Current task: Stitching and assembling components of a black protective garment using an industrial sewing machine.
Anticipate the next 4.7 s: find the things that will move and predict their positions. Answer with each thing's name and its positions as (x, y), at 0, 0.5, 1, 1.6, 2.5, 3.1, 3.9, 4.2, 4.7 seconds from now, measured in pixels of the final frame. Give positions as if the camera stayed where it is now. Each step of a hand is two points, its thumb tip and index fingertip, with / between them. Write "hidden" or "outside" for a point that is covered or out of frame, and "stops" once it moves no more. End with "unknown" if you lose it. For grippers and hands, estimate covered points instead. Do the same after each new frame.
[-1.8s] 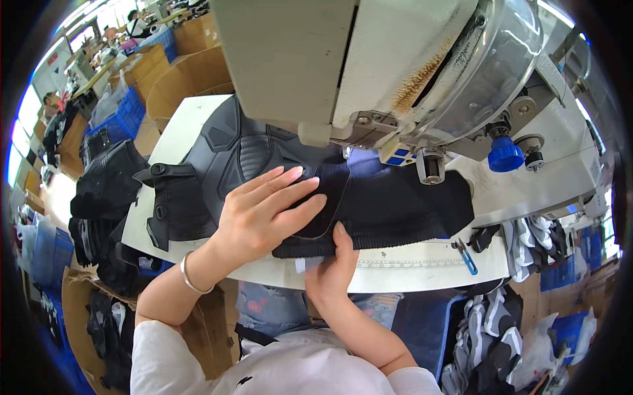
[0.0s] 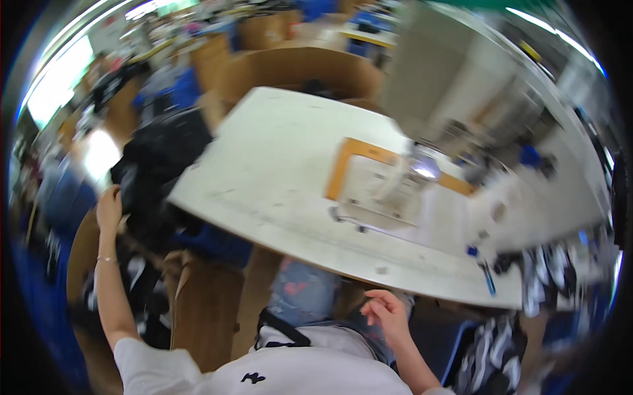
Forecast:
black molded armor panel: (166, 148) hidden hidden (295, 160) (295, 160) (295, 160) (284, 158) (277, 180) (305, 233)
black and gray fabric backing piece: hidden (513, 377) (502, 376) (530, 336) (449, 323) (427, 302) (416, 225) (416, 227) (421, 224)
right hand: (372, 303)/(366, 295) (478, 364)/(480, 358) (487, 387)/(500, 394) (495, 367)/(506, 361) (479, 334)/(512, 319) (451, 245)/(460, 244) (431, 193)/(429, 182) (426, 197)/(429, 182) (425, 194)/(429, 178)

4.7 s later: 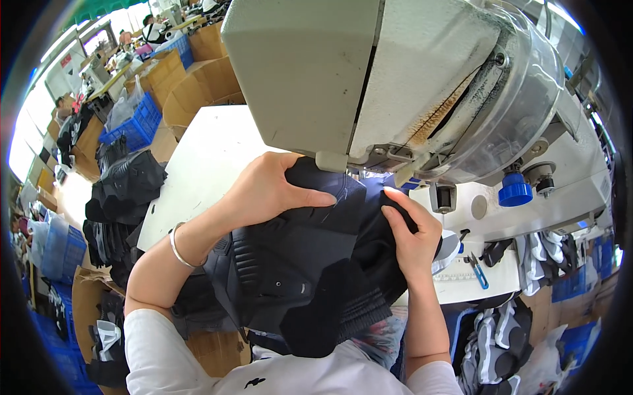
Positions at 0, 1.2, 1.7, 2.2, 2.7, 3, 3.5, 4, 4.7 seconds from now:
black molded armor panel: (267, 265) (273, 259) (274, 256) (277, 256) (281, 254) (282, 260) (265, 262) (274, 260) (273, 251)
black and gray fabric backing piece: (378, 257) hidden (380, 249) (383, 248) (388, 246) (390, 249) (391, 253) (391, 251) (396, 243)
left hand: (328, 200)/(297, 184) (333, 194)/(316, 161) (333, 190)/(317, 154) (332, 191)/(297, 174) (335, 186)/(316, 155) (337, 188)/(321, 152) (339, 180)/(328, 168) (334, 183)/(316, 170) (336, 173)/(323, 169)

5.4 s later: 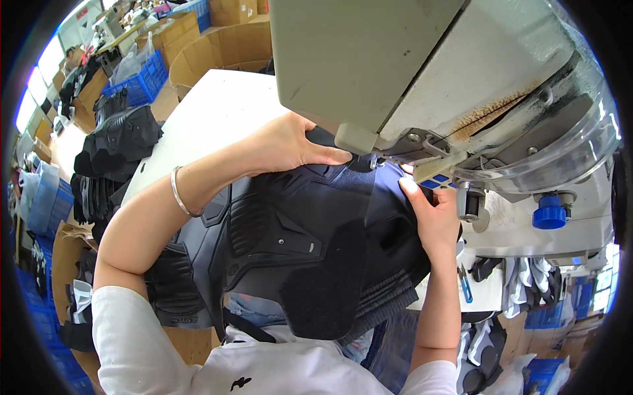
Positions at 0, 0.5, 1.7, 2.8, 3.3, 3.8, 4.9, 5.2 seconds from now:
black molded armor panel: (259, 227) (256, 213) (266, 216) (270, 199) (269, 207) (269, 199) (255, 179) (257, 183)
black and gray fabric backing piece: (394, 240) (394, 238) (400, 233) (400, 224) (410, 223) (414, 224) (413, 236) (412, 237)
left hand: (345, 161)/(341, 136) (345, 155)/(338, 137) (348, 148)/(347, 121) (353, 136)/(348, 104) (323, 347)/(334, 326) (335, 236)/(328, 211) (323, 264)/(337, 240) (322, 263)/(337, 242)
right hand: (404, 185)/(409, 179) (409, 178)/(413, 186) (408, 191)/(418, 182) (414, 188)/(425, 175) (406, 272)/(389, 243) (387, 249)/(405, 231) (345, 250)/(354, 244) (347, 252)/(359, 246)

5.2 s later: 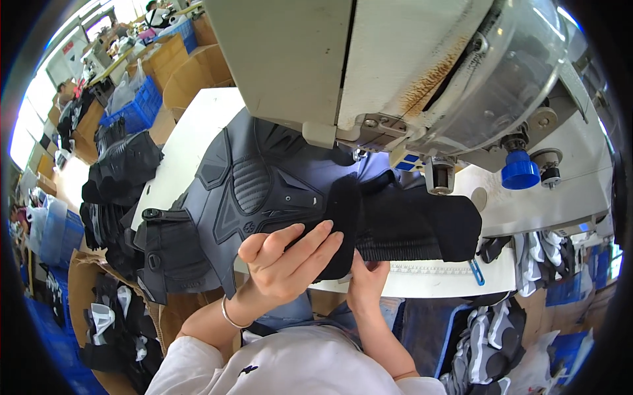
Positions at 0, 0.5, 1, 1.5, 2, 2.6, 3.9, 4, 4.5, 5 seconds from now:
black molded armor panel: (252, 190) (258, 195) (261, 193) (254, 179) (257, 187) (261, 179) (263, 156) (264, 153) (266, 151) (261, 155)
black and gray fabric backing piece: (404, 222) (407, 214) (409, 207) (396, 212) (409, 210) (408, 212) (391, 214) (390, 213) (390, 209) (388, 215)
left hand: (320, 257)/(332, 235) (334, 252)/(341, 233) (341, 242)/(349, 226) (329, 187)/(326, 175) (349, 241)/(356, 230) (342, 240)/(348, 227) (324, 220)/(334, 206) (321, 215)/(333, 200) (317, 210)/(330, 195) (311, 214)/(325, 202)
right hand: (348, 246)/(359, 239) (362, 245)/(375, 236) (370, 238)/(379, 226) (355, 233)/(363, 226) (355, 233)/(364, 223) (355, 232)/(357, 227) (334, 236)/(351, 219) (334, 234)/(353, 215) (338, 232)/(356, 213) (334, 237)/(350, 212)

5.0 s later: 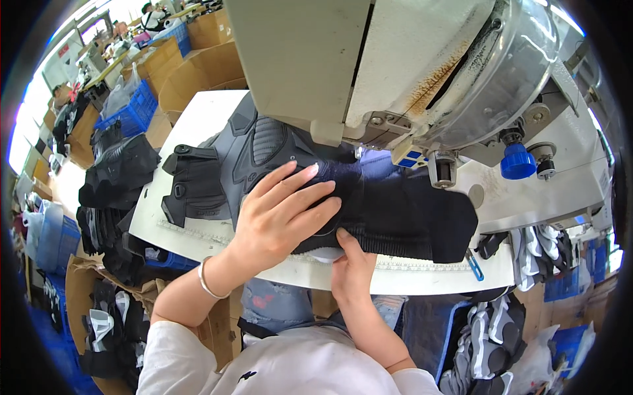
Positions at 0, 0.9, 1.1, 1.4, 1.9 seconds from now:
black molded armor panel: (262, 156) (124, 276) (53, 297) hidden (120, 324)
black and gray fabric backing piece: (391, 212) (234, 254) (59, 197) (26, 222) hidden
left hand: (315, 212)/(329, 200) (43, 228)/(43, 222) unknown
right hand: (337, 236)/(351, 212) (245, 319)/(245, 266) (241, 296)/(231, 260) (262, 276)/(258, 251) (320, 292)/(313, 280)

